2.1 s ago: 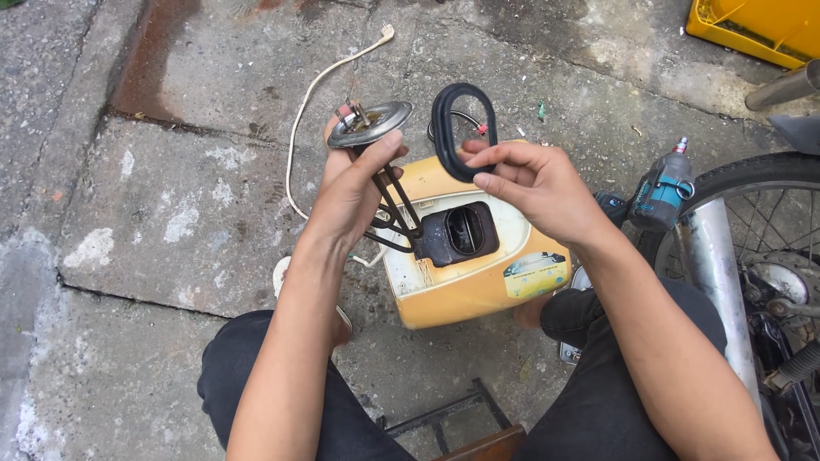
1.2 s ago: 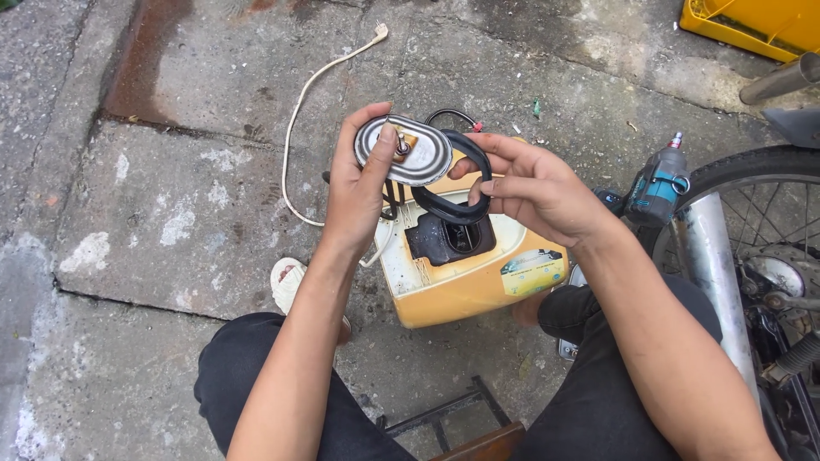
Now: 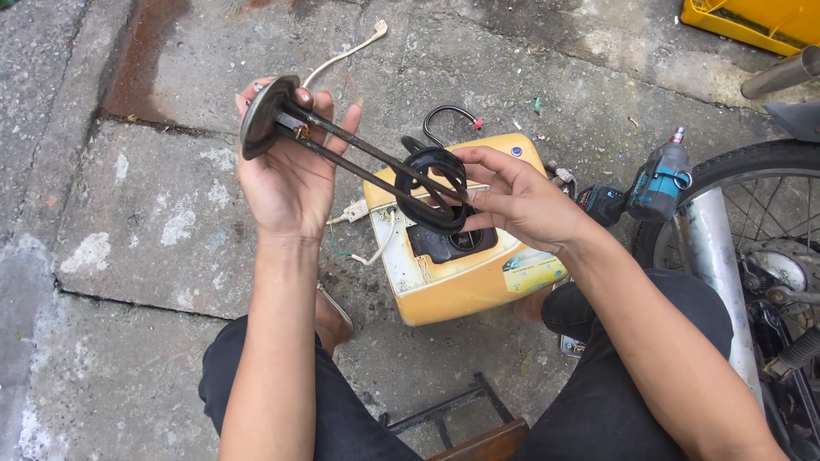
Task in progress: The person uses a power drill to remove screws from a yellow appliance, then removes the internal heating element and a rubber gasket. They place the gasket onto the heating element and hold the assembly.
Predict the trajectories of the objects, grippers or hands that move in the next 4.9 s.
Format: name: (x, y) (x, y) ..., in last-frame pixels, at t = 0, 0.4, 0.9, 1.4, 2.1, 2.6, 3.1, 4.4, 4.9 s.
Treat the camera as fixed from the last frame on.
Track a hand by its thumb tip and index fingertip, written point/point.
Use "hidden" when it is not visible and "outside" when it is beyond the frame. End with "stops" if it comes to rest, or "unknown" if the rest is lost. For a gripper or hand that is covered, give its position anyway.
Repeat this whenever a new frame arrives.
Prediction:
metal heating element with oval flange: (327, 141) (408, 156) (443, 174) (449, 163) (452, 169) (449, 168) (449, 166) (456, 179) (459, 225)
black oval rubber gasket: (432, 191) (442, 194) (464, 179) (451, 176) (453, 176) (449, 172) (448, 169) (456, 179) (456, 224)
left hand: (246, 108)/(270, 88) (353, 126)/(385, 117) (417, 149)/(432, 137) (405, 156)/(408, 124) (432, 179)/(429, 156) (418, 167)/(420, 147) (417, 168)/(421, 144) (432, 181)/(430, 146) (449, 226)/(453, 192)
right hand: (464, 194)/(448, 162) (455, 197)/(443, 156) (471, 174)/(454, 142) (481, 154)/(473, 124) (488, 154)/(481, 128) (479, 173)/(473, 135) (480, 171)/(474, 132) (501, 146)/(477, 156) (477, 192)/(461, 204)

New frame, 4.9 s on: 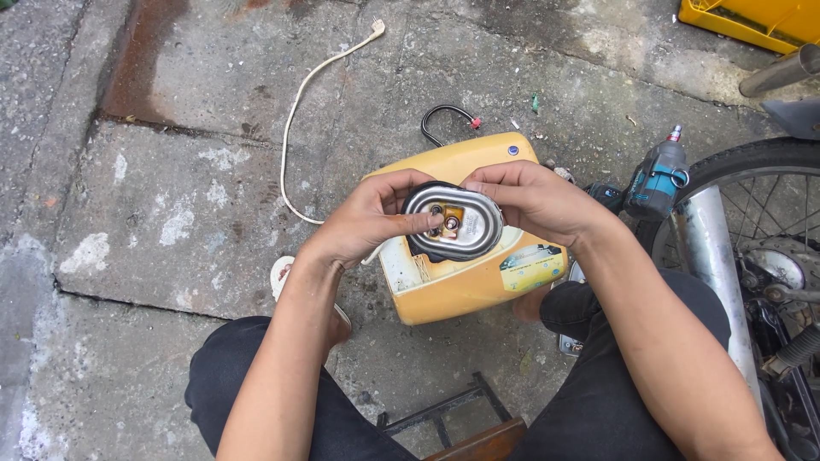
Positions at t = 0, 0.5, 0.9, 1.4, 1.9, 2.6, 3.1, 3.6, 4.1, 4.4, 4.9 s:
metal heating element with oval flange: (454, 222) (445, 201) (450, 180) (457, 164) (431, 190) (483, 147) (463, 155) (460, 156) (454, 162) (455, 161) (451, 147)
black oval rubber gasket: (451, 220) (440, 206) (445, 185) (433, 196) (390, 179) (319, 150) (464, 149) (464, 153) (455, 162) (457, 161) (455, 148)
left hand: (443, 222)/(448, 189) (446, 209)/(436, 188) (417, 174)/(424, 167) (415, 179)/(418, 174) (397, 195)/(395, 194) (291, 154)/(295, 152) (419, 141)/(420, 137) (422, 146)/(430, 127) (417, 152)/(414, 131) (420, 151)/(415, 133) (418, 142)/(422, 120)
right hand: (471, 188)/(455, 200) (475, 163)/(465, 161) (481, 158)/(477, 146) (496, 146)/(492, 138) (474, 171)/(468, 159) (521, 134)/(521, 126) (507, 146)/(503, 135) (513, 132)/(492, 132) (496, 142)/(488, 126) (491, 151)/(486, 121) (476, 163)/(486, 109)

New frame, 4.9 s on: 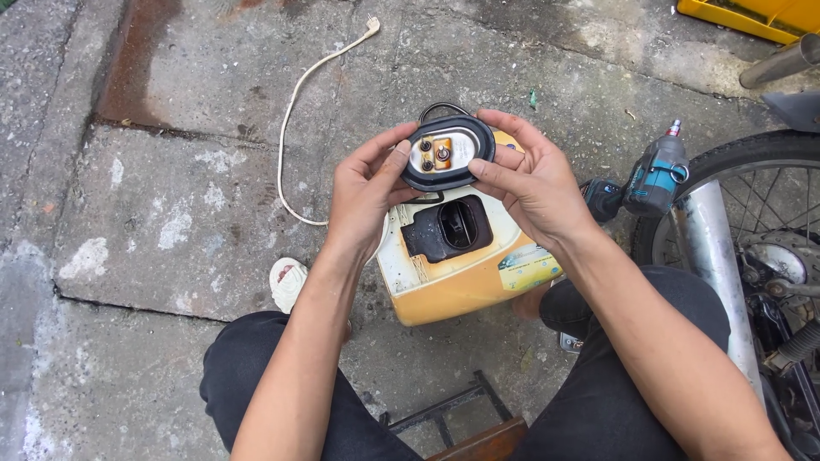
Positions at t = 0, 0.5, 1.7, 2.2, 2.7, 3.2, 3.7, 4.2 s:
metal heating element with oval flange: (443, 152) (437, 135) (439, 136) (419, 132) (423, 168) (438, 167) stops
black oval rubber gasket: (447, 154) (439, 135) (439, 138) (421, 132) (424, 168) (439, 167) stops
left hand: (409, 148)/(413, 125) (404, 153)/(401, 115) (395, 149)/(396, 134) (380, 140)/(379, 119) (380, 143)/(390, 127) (402, 145)/(401, 120) (428, 171)/(413, 142) (425, 180)/(421, 140)
right hand: (469, 169)/(478, 113) (475, 160)/(481, 91) (490, 128)/(473, 128) (458, 159)/(460, 131) (437, 202)/(431, 171) (451, 172)/(444, 171) (452, 177)/(454, 173) (451, 171)/(451, 166)

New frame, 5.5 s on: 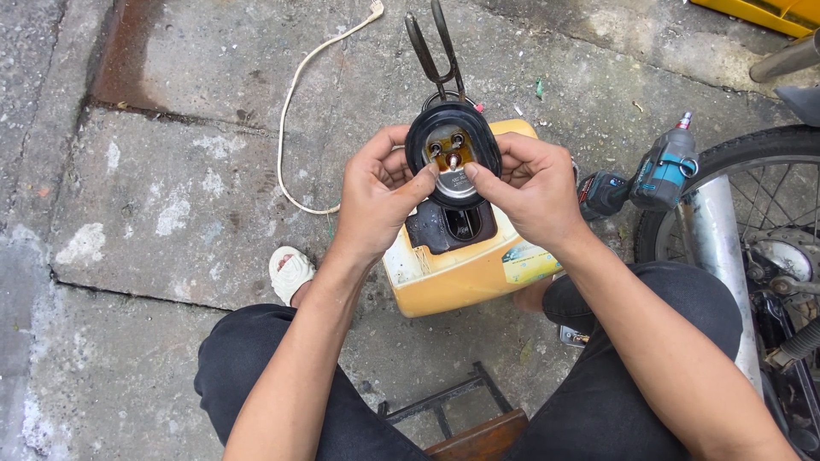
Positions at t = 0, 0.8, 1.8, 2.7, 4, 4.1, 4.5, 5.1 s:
metal heating element with oval flange: (451, 154) (450, 155) (449, 156) (441, 160) (423, 130) (426, 131) (427, 129) (434, 134)
black oval rubber gasket: (452, 155) (451, 158) (451, 158) (441, 160) (429, 134) (432, 135) (433, 134) (440, 138)
left hand: (441, 167)/(435, 132) (440, 165)/(433, 136) (440, 167)/(434, 138) (430, 170)/(427, 137) (435, 156)/(412, 137) (435, 156)/(412, 137) (437, 156)/(414, 137) (444, 159)/(423, 141)
right hand: (466, 165)/(467, 161) (465, 168)/(467, 164) (466, 168)/(465, 159) (466, 165)/(456, 136) (467, 141)/(452, 124) (469, 139)/(453, 124) (474, 131)/(456, 124) (455, 140)/(457, 129)

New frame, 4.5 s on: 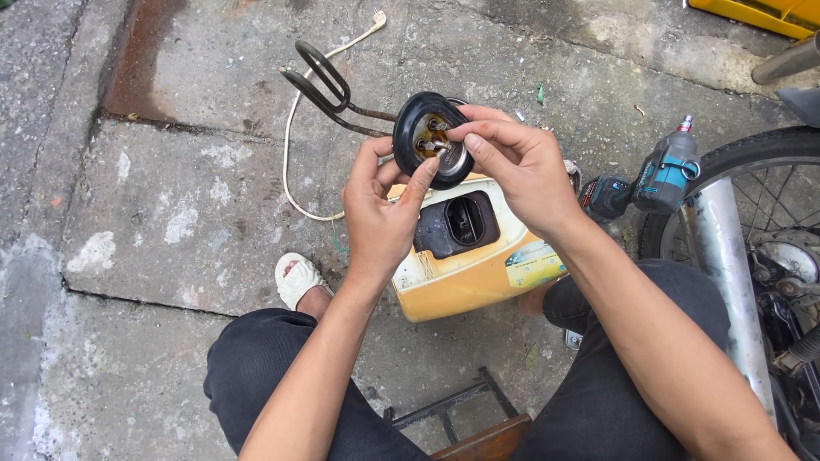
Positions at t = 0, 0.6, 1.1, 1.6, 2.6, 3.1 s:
metal heating element with oval flange: (427, 136) (433, 140) (412, 134) (365, 158) (420, 176) (422, 165)
black oval rubber gasket: (433, 141) (440, 144) (416, 135) (367, 159) (420, 178) (422, 166)
left hand: (437, 161)/(415, 143) (443, 165)/(423, 148) (419, 153)/(396, 137) (369, 171)/(344, 160) (407, 180)/(402, 152) (406, 171)/(401, 141)
right hand: (473, 137)/(456, 131) (455, 147)/(457, 136) (467, 161)/(469, 154) (601, 186)/(596, 184) (488, 208)/(476, 198) (467, 242)/(462, 241)

